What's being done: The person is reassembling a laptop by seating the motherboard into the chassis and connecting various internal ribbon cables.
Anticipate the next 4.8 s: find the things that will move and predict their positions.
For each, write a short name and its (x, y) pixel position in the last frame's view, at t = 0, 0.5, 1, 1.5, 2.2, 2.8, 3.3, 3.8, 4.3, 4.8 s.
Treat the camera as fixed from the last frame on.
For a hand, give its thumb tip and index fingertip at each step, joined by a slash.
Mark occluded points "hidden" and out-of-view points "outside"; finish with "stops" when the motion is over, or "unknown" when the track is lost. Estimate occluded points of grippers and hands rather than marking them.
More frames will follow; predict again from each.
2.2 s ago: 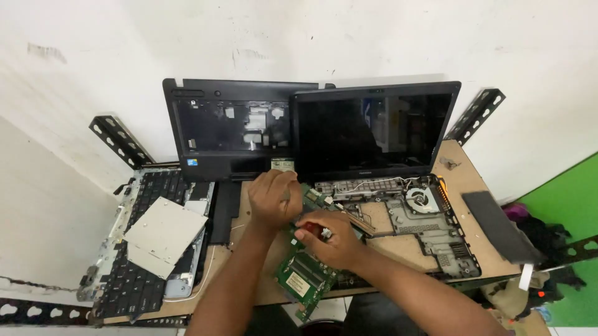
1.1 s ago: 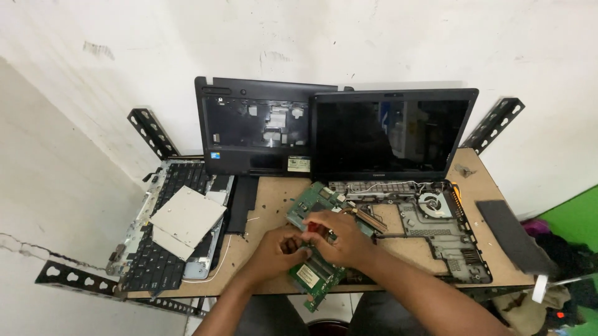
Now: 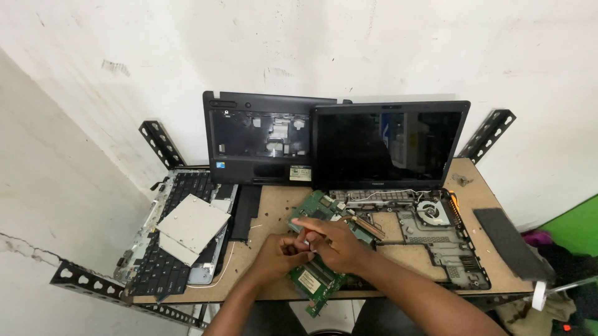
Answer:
green laptop motherboard: (323, 246) (325, 247) (324, 248) (325, 248) (325, 247) (320, 248) (331, 248) (331, 241) (313, 234) (304, 239)
red-handled screwdriver: (306, 236) (308, 235) (308, 235) (310, 230) (310, 229) (345, 211) (402, 208) (393, 218) (379, 236) (363, 248)
left hand: (313, 256)/(311, 256) (313, 256)/(312, 257) (312, 256)/(310, 256) (312, 256)/(308, 257) (312, 257)/(309, 256) (309, 252)/(308, 245) (318, 246)/(317, 233) (309, 235)/(310, 226) (286, 227)/(285, 219) (276, 229)/(273, 221)
right hand: (310, 237)/(295, 219) (301, 237)/(298, 226) (304, 236)/(299, 224) (308, 238)/(304, 218) (303, 237)/(310, 222) (348, 205)/(354, 193) (399, 196)/(399, 185) (389, 208)/(389, 199) (378, 220)/(383, 219) (369, 225)/(378, 231)

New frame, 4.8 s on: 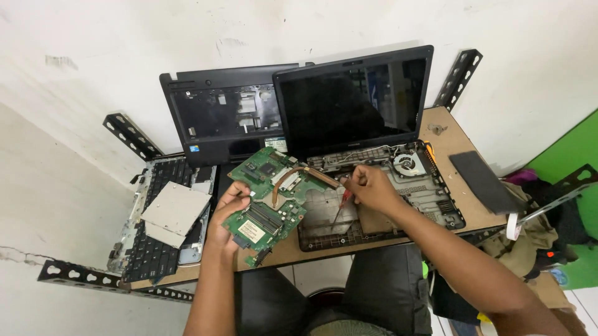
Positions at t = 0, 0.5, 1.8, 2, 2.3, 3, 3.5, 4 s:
green laptop motherboard: (273, 202) (281, 205) (363, 171) (380, 148) (388, 129) (368, 133) (383, 142) (405, 173)
left hand: (251, 199)/(247, 192) (259, 203)/(257, 197) (346, 156)/(355, 153) (342, 156)/(329, 135) (338, 149)/(310, 135) (328, 153)/(319, 155) (306, 160)/(324, 161) (343, 176)/(354, 171)
right hand: (345, 183)/(354, 188) (348, 181)/(355, 187) (367, 173)/(365, 162) (379, 158)/(378, 171) (390, 147)/(397, 173) (387, 156)/(384, 148) (410, 155)/(410, 154) (433, 160)/(420, 153)

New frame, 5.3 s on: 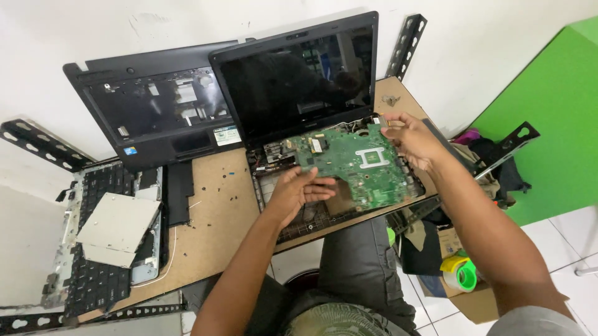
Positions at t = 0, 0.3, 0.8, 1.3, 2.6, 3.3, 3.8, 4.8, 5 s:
green laptop motherboard: (357, 161) (381, 165) (379, 172) (376, 170) (369, 170) stops
thin white antenna wire: hidden (314, 137) (314, 137) (336, 126) (324, 131) (346, 131) (355, 131) (351, 135) (351, 136)
left hand: (315, 167)/(314, 177) (331, 183)/(336, 188) (312, 155)/(312, 171) (330, 119)/(337, 117) (301, 159)/(303, 155) (346, 138)/(347, 137) (348, 139)/(343, 142) (347, 139)/(347, 143) (348, 138)/(351, 139)
right hand: (385, 131)/(385, 117) (399, 129)/(393, 116) (399, 139)/(399, 123) (401, 137)/(403, 123) (395, 136)/(396, 123) (394, 137)/(399, 122) (390, 141)/(388, 129) stops

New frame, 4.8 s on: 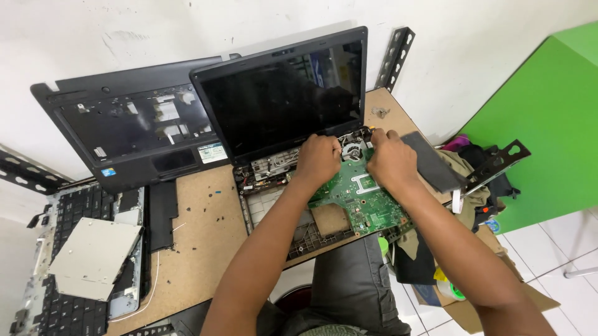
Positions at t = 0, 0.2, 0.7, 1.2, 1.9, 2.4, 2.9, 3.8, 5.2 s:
green laptop motherboard: (355, 189) (356, 189) (354, 189) (354, 189) (351, 190) (352, 188) (353, 186) (359, 176) (359, 178)
thin white antenna wire: (340, 150) (340, 151) (340, 148) (328, 148) (310, 148) (310, 148) (310, 148) (342, 142) (341, 140)
left hand: (336, 154)/(336, 158) (337, 152)/(340, 153) (333, 157)/(343, 160) (339, 194)/(335, 154) (331, 207)/(329, 166) (327, 206)/(316, 165) (345, 185)/(343, 153) (344, 157)/(339, 151) (334, 151)/(334, 157)
right hand: (380, 152)/(376, 147) (381, 152)/(376, 146) (379, 152)/(376, 146) (382, 154)/(376, 147) (381, 191)/(385, 175) (371, 229)/(371, 203) (371, 230)/(376, 204) (384, 208)/(390, 177) (382, 216)/(389, 183)

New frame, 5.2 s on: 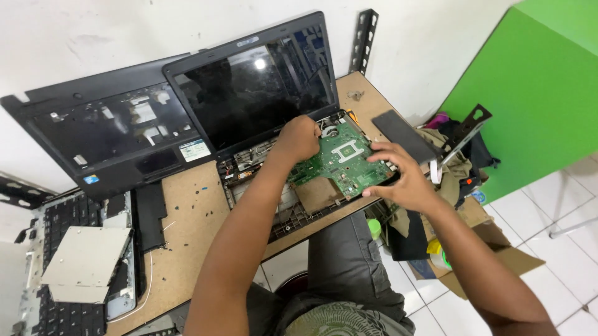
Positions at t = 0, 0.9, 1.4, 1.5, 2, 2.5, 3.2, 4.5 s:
green laptop motherboard: (338, 159) (337, 162) (336, 162) (336, 162) (335, 162) (333, 166) (334, 165) (329, 167)
thin white antenna wire: (320, 126) (316, 129) (320, 129) (320, 129) (322, 128) (318, 126) (325, 127) (283, 137)
left hand: (315, 137)/(316, 143) (306, 140)/(306, 139) (311, 138)/(309, 144) (310, 135)/(308, 138) (308, 140)/(312, 141) (314, 140)/(319, 137) (322, 137)/(325, 128) (304, 187)/(292, 177)
right hand: (364, 192)/(368, 160) (364, 194)/(364, 170) (362, 197)/(362, 172) (362, 197)/(361, 171) (366, 188)/(365, 170) (381, 177)/(386, 164) (366, 197)/(362, 175) (361, 196)/(355, 183)

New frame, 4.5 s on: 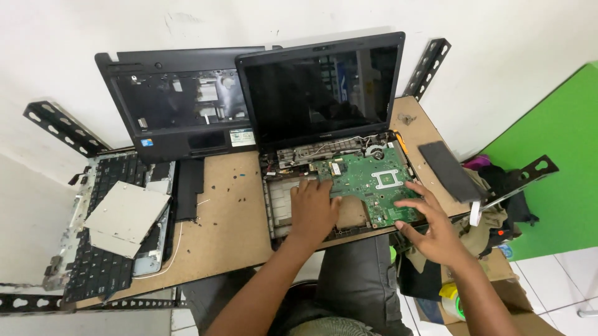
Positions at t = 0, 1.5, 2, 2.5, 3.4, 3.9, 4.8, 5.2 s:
cable with white connector: (274, 174) (277, 141) (262, 138) (268, 139) (268, 167) stops
left hand: (340, 197)/(330, 185) (293, 169)/(294, 172) (274, 158)/(279, 162) (293, 171)/(282, 167) (334, 199)/(323, 185) (343, 196)/(321, 172) (343, 199)/(321, 188) (343, 197)/(319, 188)
right hand: (398, 219)/(394, 205) (398, 211)/(400, 201) (386, 222)/(392, 201) (388, 221)/(393, 202) (389, 218)/(396, 201) (393, 219)/(400, 200) stops

